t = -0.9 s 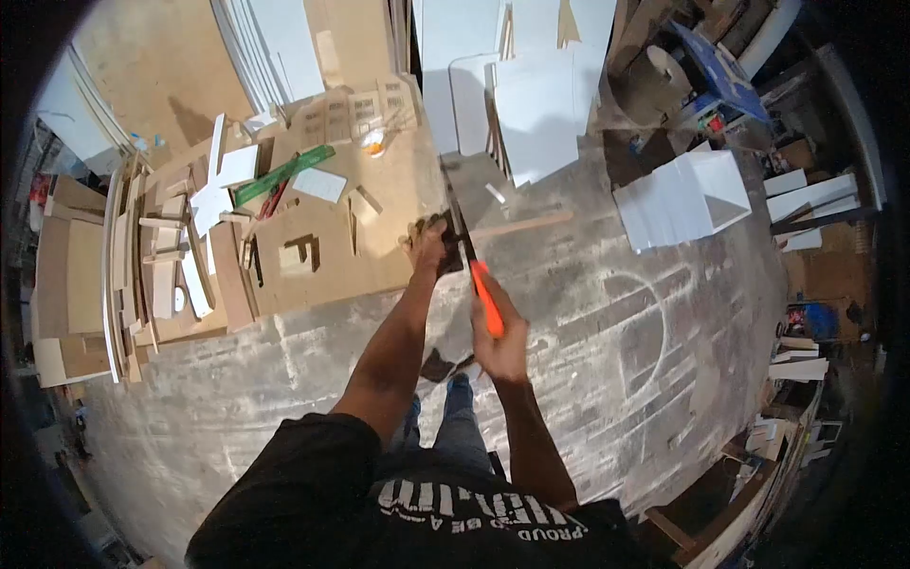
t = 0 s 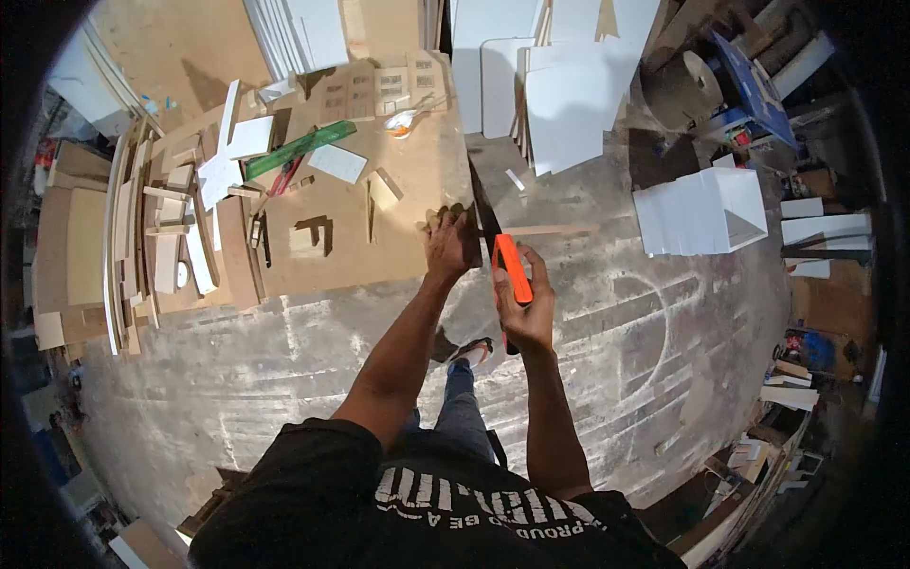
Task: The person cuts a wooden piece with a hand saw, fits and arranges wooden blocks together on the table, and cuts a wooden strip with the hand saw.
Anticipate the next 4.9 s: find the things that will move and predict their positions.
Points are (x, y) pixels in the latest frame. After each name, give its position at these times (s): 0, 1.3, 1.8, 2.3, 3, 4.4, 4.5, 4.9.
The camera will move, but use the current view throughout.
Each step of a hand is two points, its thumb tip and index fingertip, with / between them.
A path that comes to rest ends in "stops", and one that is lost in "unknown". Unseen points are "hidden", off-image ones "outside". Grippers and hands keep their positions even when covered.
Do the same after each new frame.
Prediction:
hand saw with orange handle: (493, 235) (495, 230) (500, 260) (503, 266) (516, 278) (529, 306) (527, 308) (517, 269)
left hand: (475, 238)/(469, 208) (479, 232)/(473, 212) (481, 236)/(473, 217) (478, 232)/(476, 211) (477, 234)/(471, 213) (469, 242)/(466, 232) (467, 245)/(465, 234) (470, 257)/(470, 247)
right hand: (500, 276)/(518, 247) (501, 253)/(509, 229) (519, 300)/(526, 273) (516, 304)/(527, 277) (543, 321)/(549, 293) (541, 354)/(547, 326) (542, 358)/(546, 330) (528, 346)/(526, 326)

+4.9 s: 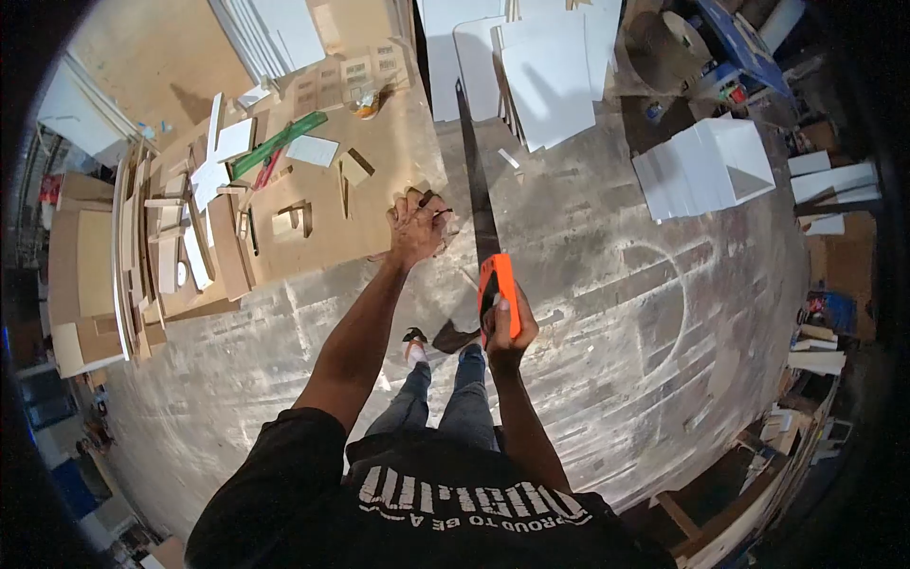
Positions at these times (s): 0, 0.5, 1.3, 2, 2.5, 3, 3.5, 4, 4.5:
hand saw with orange handle: (483, 220) (460, 234) (536, 353) (552, 345) (546, 340) (562, 331) (609, 285) (657, 265) (662, 303)
long wooden strip: (469, 280) (469, 280) (469, 280) (469, 280) (469, 280) (507, 287) (575, 244) (642, 323) (647, 257)
short wooden piece: (438, 211) (440, 218) (441, 219) (447, 317) (455, 305) (484, 285) (556, 255) (628, 306) (626, 261)
left hand: (443, 221)/(443, 210) (445, 225)/(441, 210) (438, 228)/(446, 213) (448, 323)/(460, 312) (474, 310)/(471, 306) (503, 291)/(506, 283) (584, 249)/(576, 249) (663, 279)/(659, 275) (636, 241)/(637, 199)
right hand: (504, 300)/(503, 282) (471, 298)/(474, 281) (531, 441)/(538, 418) (538, 385)/(556, 366) (517, 377)/(522, 366) (530, 366)/(532, 359) (573, 311)/(587, 301) (634, 321)/(645, 298) (644, 313)/(648, 288)

